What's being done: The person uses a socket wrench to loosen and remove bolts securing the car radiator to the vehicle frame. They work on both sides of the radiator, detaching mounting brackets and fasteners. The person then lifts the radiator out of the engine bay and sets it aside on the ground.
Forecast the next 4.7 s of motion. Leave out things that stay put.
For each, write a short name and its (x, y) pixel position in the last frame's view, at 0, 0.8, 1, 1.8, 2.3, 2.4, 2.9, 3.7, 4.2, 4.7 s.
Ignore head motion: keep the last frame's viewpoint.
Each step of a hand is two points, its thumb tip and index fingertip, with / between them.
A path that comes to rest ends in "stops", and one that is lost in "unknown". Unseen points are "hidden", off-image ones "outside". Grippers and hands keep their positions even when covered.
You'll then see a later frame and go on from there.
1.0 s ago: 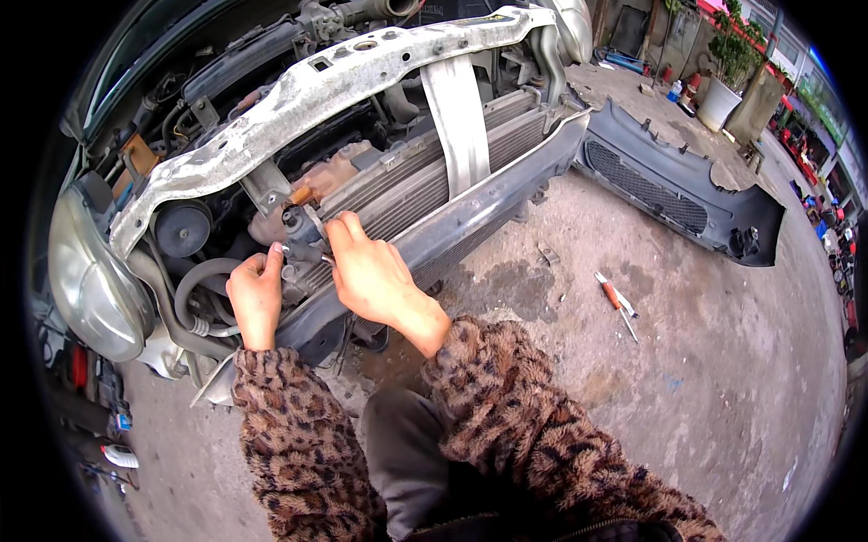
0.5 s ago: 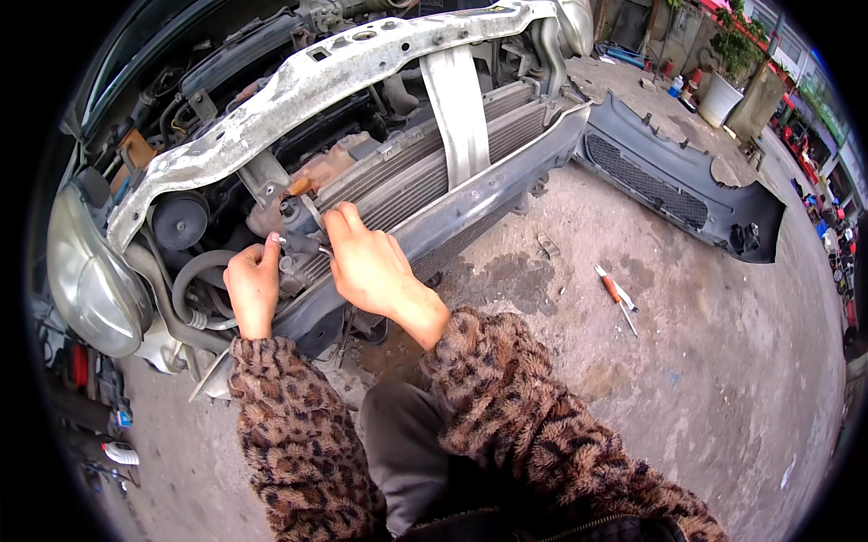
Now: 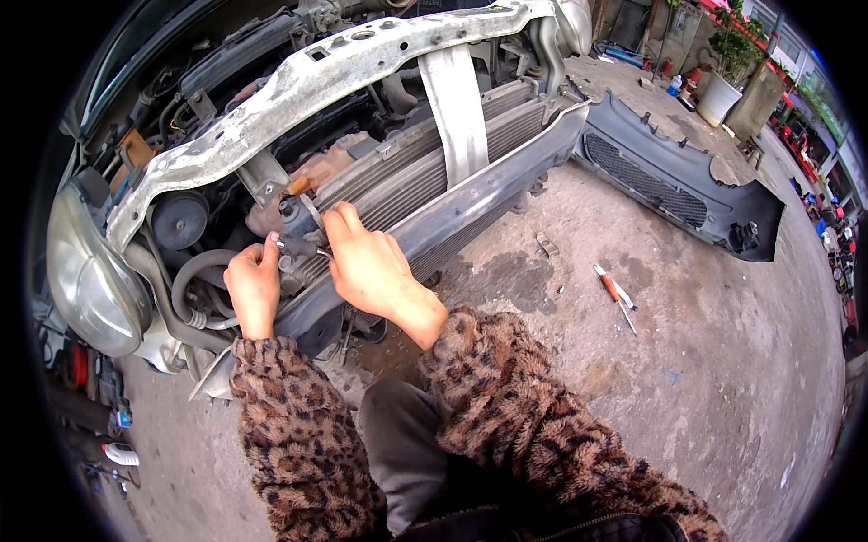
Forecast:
socket wrench with black handle and long extension: (325, 252) (324, 256) (322, 253) (317, 239) (328, 233) (333, 231) (341, 228) (376, 246) (394, 277) (548, 306)
left hand: (272, 233)/(263, 268) (271, 236)/(263, 270) (271, 236)/(264, 270) (290, 270)/(273, 263) (296, 270)/(281, 261) (292, 273)/(282, 262) (288, 272)/(286, 264) (280, 370)/(273, 356) (232, 399)/(220, 391) (230, 408)/(220, 400)
right hand: (340, 256)/(333, 224) (339, 257)/(332, 224) (337, 257)/(331, 226) (337, 250)/(327, 232) (334, 238)/(328, 220) (339, 238)/(329, 219) (337, 231)/(329, 215) (342, 224)/(339, 209) (376, 226)/(369, 214) (530, 264)/(520, 258)

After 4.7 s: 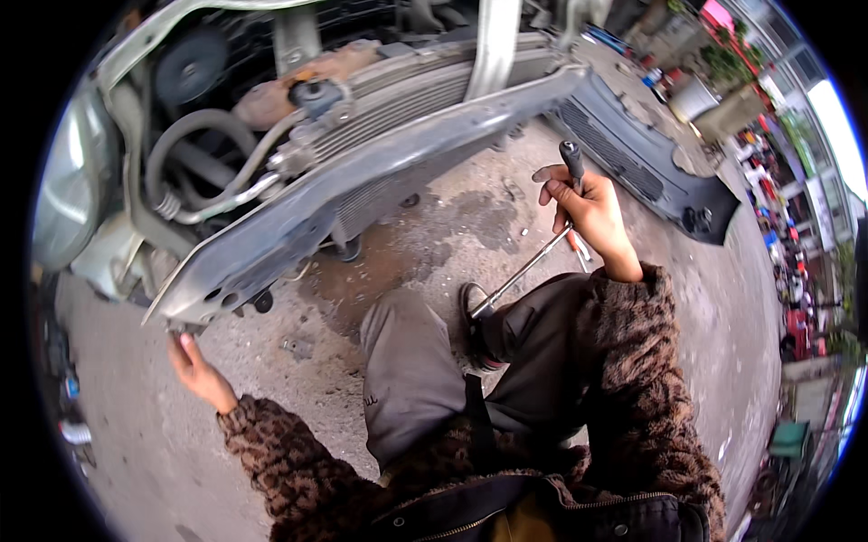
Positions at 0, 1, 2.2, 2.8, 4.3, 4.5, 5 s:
socket wrench with black handle and long extension: (566, 228) (555, 301) hidden hidden (570, 302) stops
left hand: (186, 336)/(173, 328) (361, 325)/(355, 329) (469, 130)/(440, 120) (475, 125)/(447, 118) (405, 124)/(375, 123) (383, 123)/(355, 127) (419, 110)/(390, 119)
right hand: (556, 186)/(544, 180) (541, 315)/(545, 312) (509, 245)/(505, 247) (507, 261)/(492, 247) (653, 355)/(649, 351) (661, 356)/(655, 350) (667, 349)/(659, 342)

